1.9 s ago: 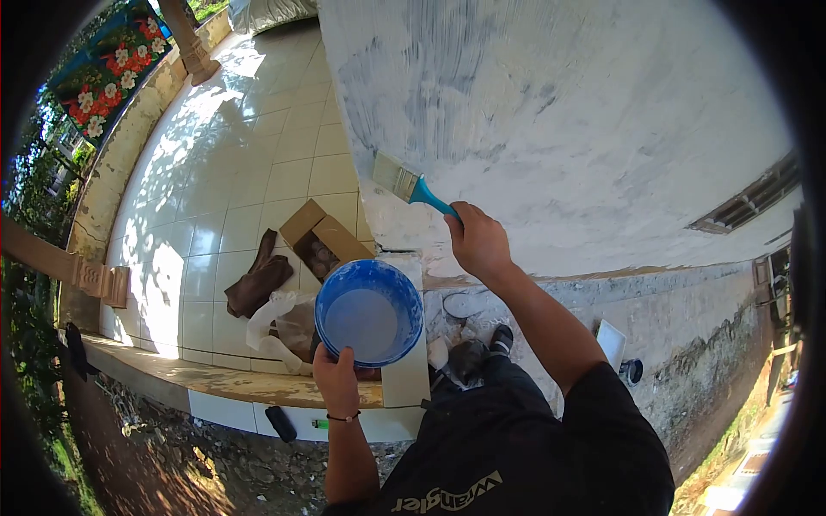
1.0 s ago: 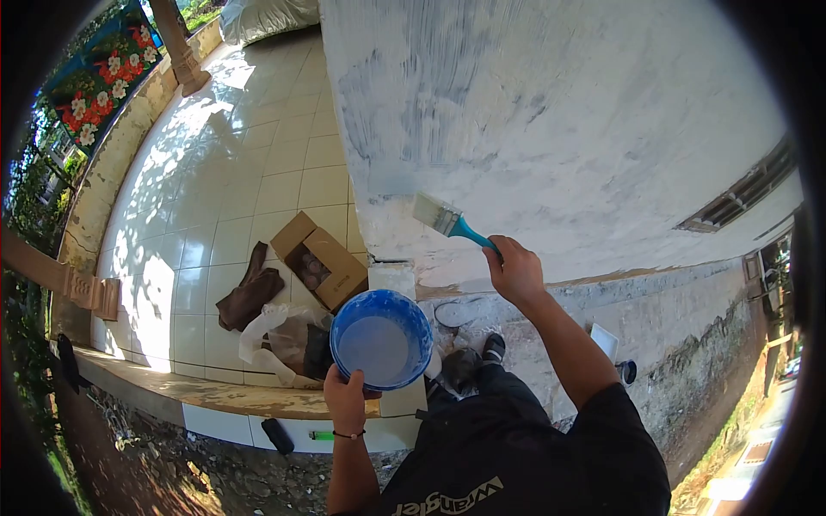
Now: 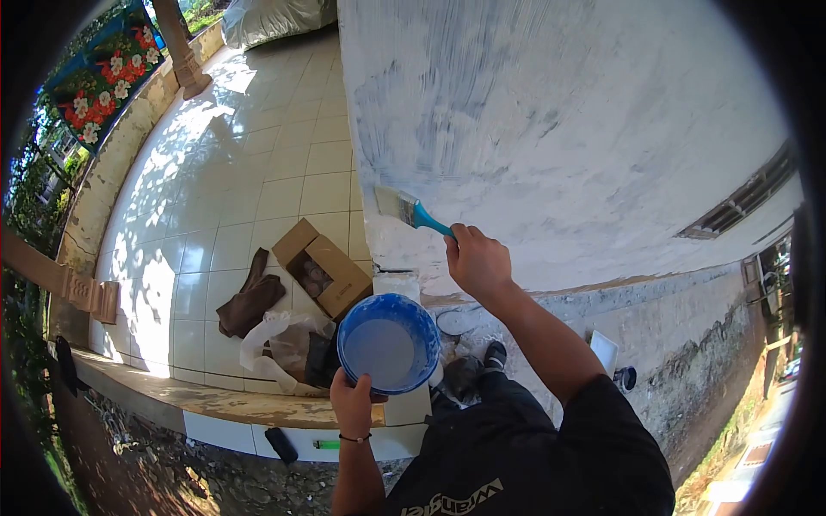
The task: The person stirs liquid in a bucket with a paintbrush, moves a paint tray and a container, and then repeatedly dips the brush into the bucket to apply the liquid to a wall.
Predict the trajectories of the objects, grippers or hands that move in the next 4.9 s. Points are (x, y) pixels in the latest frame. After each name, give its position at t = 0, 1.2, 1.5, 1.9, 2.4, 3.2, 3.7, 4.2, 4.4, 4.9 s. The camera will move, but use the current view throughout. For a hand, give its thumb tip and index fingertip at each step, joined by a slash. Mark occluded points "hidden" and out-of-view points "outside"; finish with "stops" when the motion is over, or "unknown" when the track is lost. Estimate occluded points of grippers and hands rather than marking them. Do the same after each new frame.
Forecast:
blue plastic bucket: (388, 344) (383, 359) (388, 358) (387, 362) (396, 358) (398, 327) (406, 327) (411, 335) stops
teal-handled paintbrush: (419, 215) (410, 229) (387, 194) (384, 147) (379, 175) (393, 125) (359, 122) (367, 161) (374, 85) (373, 189)
left hand: (365, 372)/(366, 366) (363, 389)/(363, 381) (366, 391)/(367, 382) (366, 393)/(366, 385) (372, 387)/(373, 378) (369, 360)/(372, 351) (376, 357)/(380, 348) (381, 363)/(384, 356) stops
right hand: (452, 242)/(461, 242) (450, 238)/(457, 237) (426, 199)/(431, 202) (439, 144)/(444, 147) (428, 174)/(431, 179) (450, 118)/(454, 127) (420, 119)/(427, 126) (429, 139)/(435, 145) (432, 51)/(438, 54) (430, 176)/(435, 181)

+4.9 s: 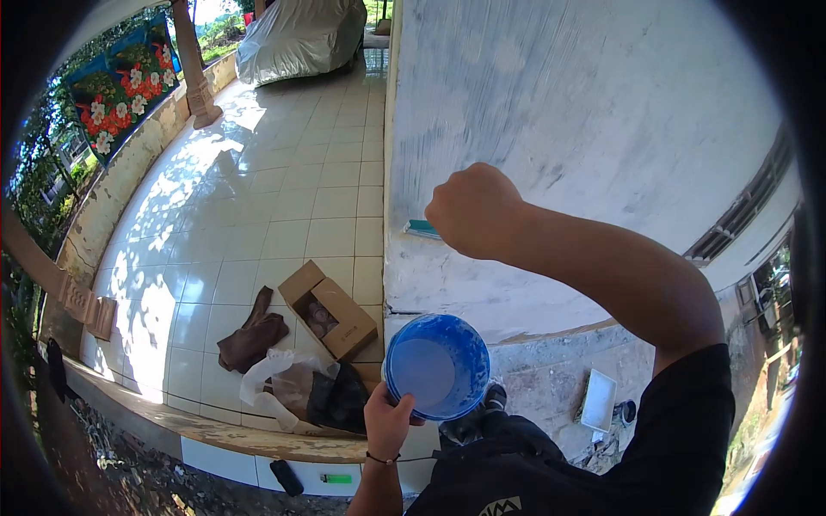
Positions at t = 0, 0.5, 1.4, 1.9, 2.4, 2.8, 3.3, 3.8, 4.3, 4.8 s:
blue plastic bucket: (438, 366) (427, 369) (403, 398) (394, 404) (393, 404) (389, 406) (396, 398) (409, 396) (420, 392) (432, 386)
teal-handled paintbrush: (422, 228) (491, 178) (432, 282) (431, 277) (438, 271) (423, 317) (463, 258) (466, 269) (487, 284) (542, 244)
left hand: (409, 393)/(411, 387) (401, 397)/(403, 390) (375, 429)/(372, 416) (365, 437)/(361, 424) (367, 438)/(364, 424) (364, 440)/(361, 427) (368, 432)/(365, 419) (382, 429)/(379, 417) (392, 424)/(390, 412) (401, 415)/(400, 403)
right hand: (470, 219)/(474, 224) (542, 183)/(552, 187) (436, 307)/(430, 309) (433, 286)/(424, 299) (443, 304)/(434, 310) (426, 336)/(423, 341) (467, 281)/(459, 295) (466, 296)/(459, 301) (490, 298)/(484, 310) (548, 274)/(535, 285)

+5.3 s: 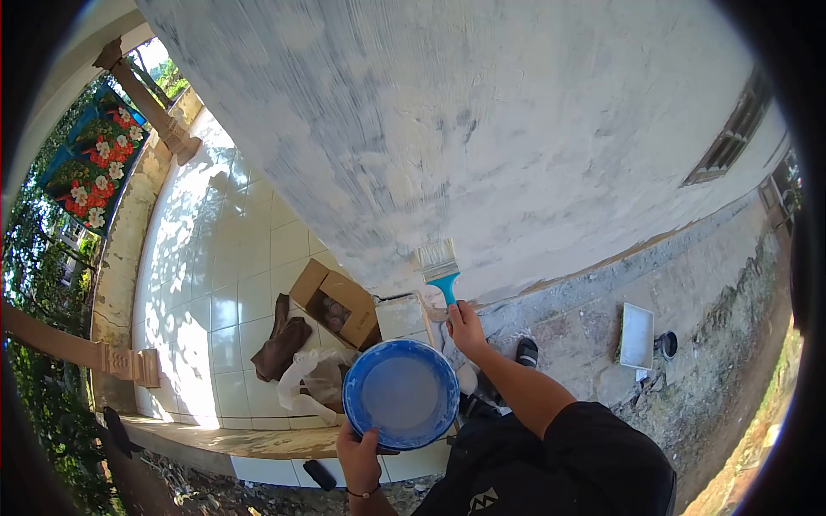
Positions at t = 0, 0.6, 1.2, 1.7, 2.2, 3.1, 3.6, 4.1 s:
blue plastic bucket: (400, 395) (399, 392) (404, 394) (416, 386) (424, 383) (460, 364) (445, 379) (430, 374)
teal-handled paintbrush: (444, 281) (450, 239) (449, 265) (479, 236) (480, 222) (510, 373) (459, 375) (463, 358)
left hand: (374, 430)/(373, 414) (371, 427)/(369, 412) (376, 429)/(374, 414) (385, 420)/(384, 404) (395, 419)/(393, 403) (422, 401)/(421, 387) (420, 418)/(415, 414) (402, 408)/(401, 401)
right hand: (451, 303)/(448, 312) (468, 270)/(463, 286) (459, 290)/(456, 302) (488, 250)/(487, 266) (494, 256)/(484, 268) (556, 373)/(555, 360) (494, 391)/(497, 382) (516, 358)/(516, 344)

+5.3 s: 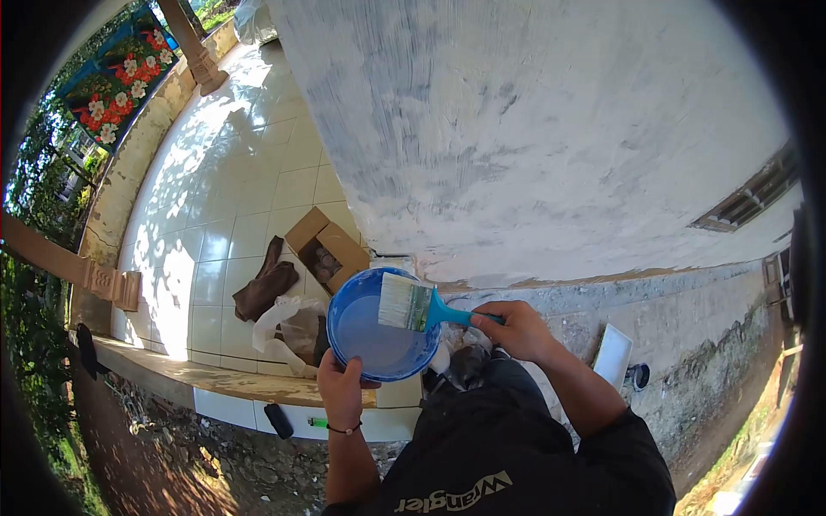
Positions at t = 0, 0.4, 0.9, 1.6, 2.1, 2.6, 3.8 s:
blue plastic bucket: (381, 326) (387, 333) (472, 327) (517, 351) (415, 355) (364, 363) (358, 327)
teal-handled paintbrush: (436, 310) (448, 308) (535, 309) (578, 327) (481, 343) (400, 362) (383, 326)
left hand: (356, 355)/(357, 347) (358, 365)/(359, 352) (436, 368)/(432, 352) (488, 393)/(483, 375) (380, 388)/(380, 374) (326, 384)/(329, 372) (331, 345)/(334, 335)
right hand: (475, 320)/(475, 318) (486, 319)/(483, 321) (574, 322)/(565, 321) (610, 335)/(601, 331) (520, 364)/(515, 353) (438, 387)/(441, 377) (411, 344)/(415, 338)

